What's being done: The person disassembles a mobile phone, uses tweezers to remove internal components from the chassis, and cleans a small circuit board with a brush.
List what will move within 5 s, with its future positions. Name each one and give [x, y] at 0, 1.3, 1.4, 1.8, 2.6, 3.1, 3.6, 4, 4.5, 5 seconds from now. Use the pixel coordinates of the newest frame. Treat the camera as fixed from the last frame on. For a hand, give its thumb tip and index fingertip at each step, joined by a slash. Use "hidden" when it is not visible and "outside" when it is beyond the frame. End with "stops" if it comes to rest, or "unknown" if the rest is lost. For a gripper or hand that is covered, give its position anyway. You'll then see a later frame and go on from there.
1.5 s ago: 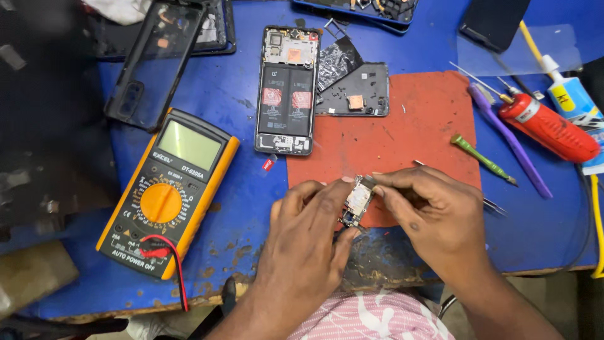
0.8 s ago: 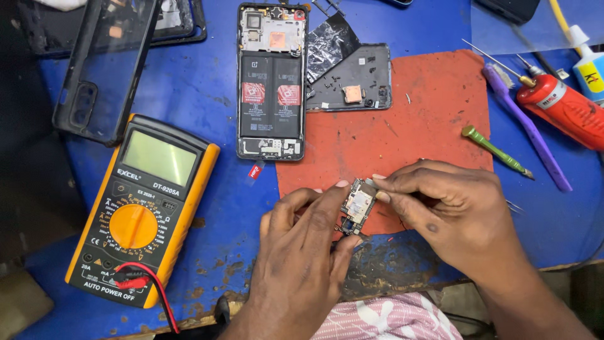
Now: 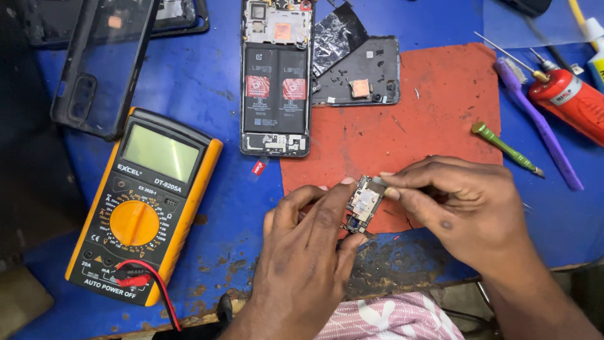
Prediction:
right hand: [402, 193]/[392, 179] [400, 192]/[390, 180] [400, 193]/[388, 180] [398, 190]/[389, 174] [397, 191]/[386, 173] [397, 193]/[388, 177] [396, 194]/[389, 175] [397, 194]/[385, 177] [393, 191]/[376, 172] [396, 191]/[385, 173]

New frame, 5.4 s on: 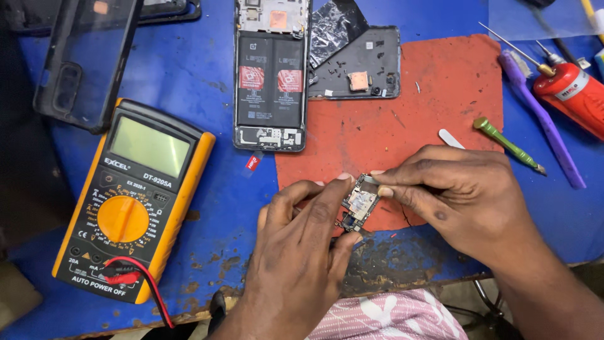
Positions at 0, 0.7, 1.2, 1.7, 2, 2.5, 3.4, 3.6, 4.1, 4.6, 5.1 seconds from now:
right hand: [397, 190]/[382, 170] [402, 193]/[390, 182] [399, 188]/[389, 172] [391, 189]/[377, 172] [388, 191]/[377, 175] [390, 187]/[376, 170] [390, 190]/[376, 174] [389, 190]/[374, 173] [387, 191]/[376, 174] [386, 192]/[372, 175] [384, 187]/[370, 172]

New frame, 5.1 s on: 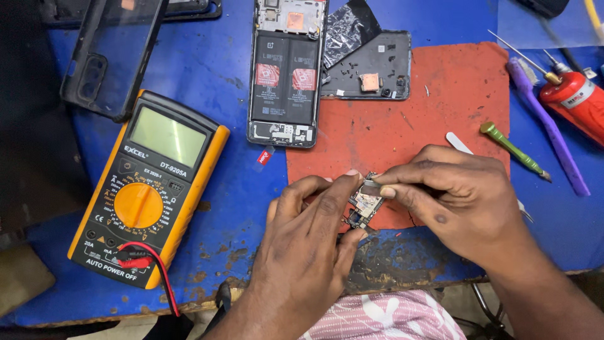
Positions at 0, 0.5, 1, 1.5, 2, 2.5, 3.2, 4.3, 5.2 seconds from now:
metal razor blade: [372, 188] [368, 188] [366, 188] [366, 187] [364, 190] [367, 199] [415, 207] [432, 221] [438, 219]
purple toothbrush: [548, 125] [548, 125] [548, 125] [548, 125] [548, 125] [548, 125] [548, 125] [548, 125] [464, 194]
left hand: [362, 243]/[355, 175] [360, 240]/[351, 168] [360, 239]/[348, 166] [358, 237]/[346, 161] [360, 237]/[343, 157] [358, 236]/[346, 158] [358, 234]/[347, 159] [352, 227]/[362, 188] [347, 222]/[335, 167]
right hand: [395, 189]/[381, 173] [389, 194]/[378, 172] [397, 193]/[377, 175] [391, 192]/[375, 173] [390, 191]/[374, 174] [371, 213]/[374, 195] [414, 221]/[415, 207] [485, 227]/[468, 207] [465, 209]/[463, 180]

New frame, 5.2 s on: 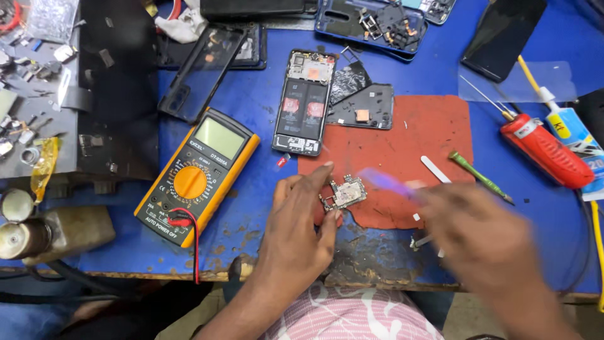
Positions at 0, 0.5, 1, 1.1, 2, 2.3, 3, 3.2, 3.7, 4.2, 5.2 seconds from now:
small phone circuit board: [345, 194] [339, 186] [332, 201] [342, 204] [339, 191] stops
metal razor blade: [424, 241] [424, 241] [424, 241] [424, 241] [424, 241] [424, 241] [420, 243] [420, 244] [387, 179] [388, 176] [362, 191]
purple toothbrush: [429, 201] [397, 214] [385, 199] [394, 221] [432, 213] [489, 190] [474, 190] stops
left hand: [335, 215]/[326, 164] [326, 208]/[317, 150] [329, 221]/[320, 167] [329, 226]/[323, 168] [329, 212]/[321, 157] stops
right hand: [432, 215]/[425, 187] [406, 247]/[386, 215] [364, 217]/[345, 187] [360, 215]/[341, 187] [437, 238]/[420, 211] [492, 203]/[495, 190] [432, 253]/[434, 233] [431, 253]/[434, 240] [384, 208]/[382, 192] [394, 184]/[404, 171] [374, 197]/[370, 183]

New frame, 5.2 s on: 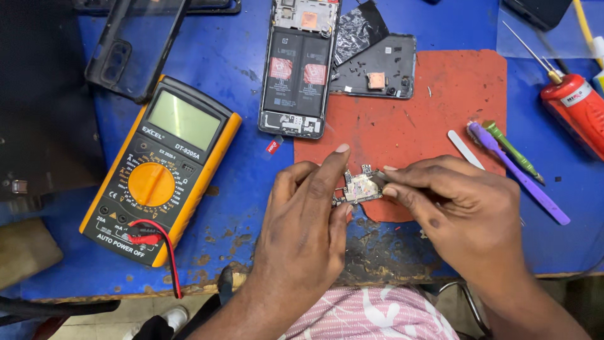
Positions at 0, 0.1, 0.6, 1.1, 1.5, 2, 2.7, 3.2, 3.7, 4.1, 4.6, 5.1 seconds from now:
metal razor blade: [379, 179] [376, 180] [378, 177] [370, 180] [368, 188] [369, 186] [367, 189] [369, 197] [412, 228] [428, 248] stops
purple toothbrush: [518, 173] [518, 173] [518, 173] [518, 173] [518, 173] [518, 173] [518, 173] [518, 173] [518, 173] [544, 166] [443, 188] [453, 186]
right hand: [396, 188]/[392, 170] [394, 188]/[391, 172] [395, 190]/[392, 177] [392, 193]/[387, 182] [394, 195]/[382, 181] [395, 195]/[388, 184] [391, 192]/[384, 180] [392, 195]/[384, 186] [431, 231]/[429, 214] [530, 167]/[536, 149] [420, 208]/[413, 192] [417, 210]/[419, 193]

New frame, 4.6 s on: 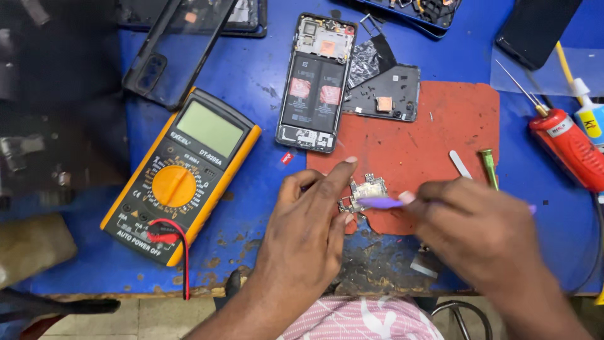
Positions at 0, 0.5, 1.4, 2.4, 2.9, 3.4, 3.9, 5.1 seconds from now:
small phone circuit board: [365, 194] [366, 189] [365, 189] [369, 192] [378, 189] [377, 183] [377, 195] [370, 203]
purple toothbrush: [439, 204] [448, 202] [436, 194] [496, 208] [491, 208] [492, 207] [492, 209] [519, 163]
silver tweezers: [465, 174] [465, 174] [465, 174] [465, 174] [465, 174] [465, 174] [465, 174] [474, 190]
left hand: [340, 218]/[347, 159] [340, 217]/[349, 159] [339, 216]/[351, 159] [346, 219]/[357, 174] [364, 224]/[368, 205] [374, 222]/[375, 201] [346, 203]/[344, 198] [365, 231]/[357, 185]
right hand: [417, 222]/[411, 207] [415, 223]/[417, 208] [417, 211]/[416, 195] [474, 209]/[477, 200] [475, 201]/[483, 192] [475, 203]/[484, 191] [473, 207]/[482, 193] [483, 203]/[492, 191]

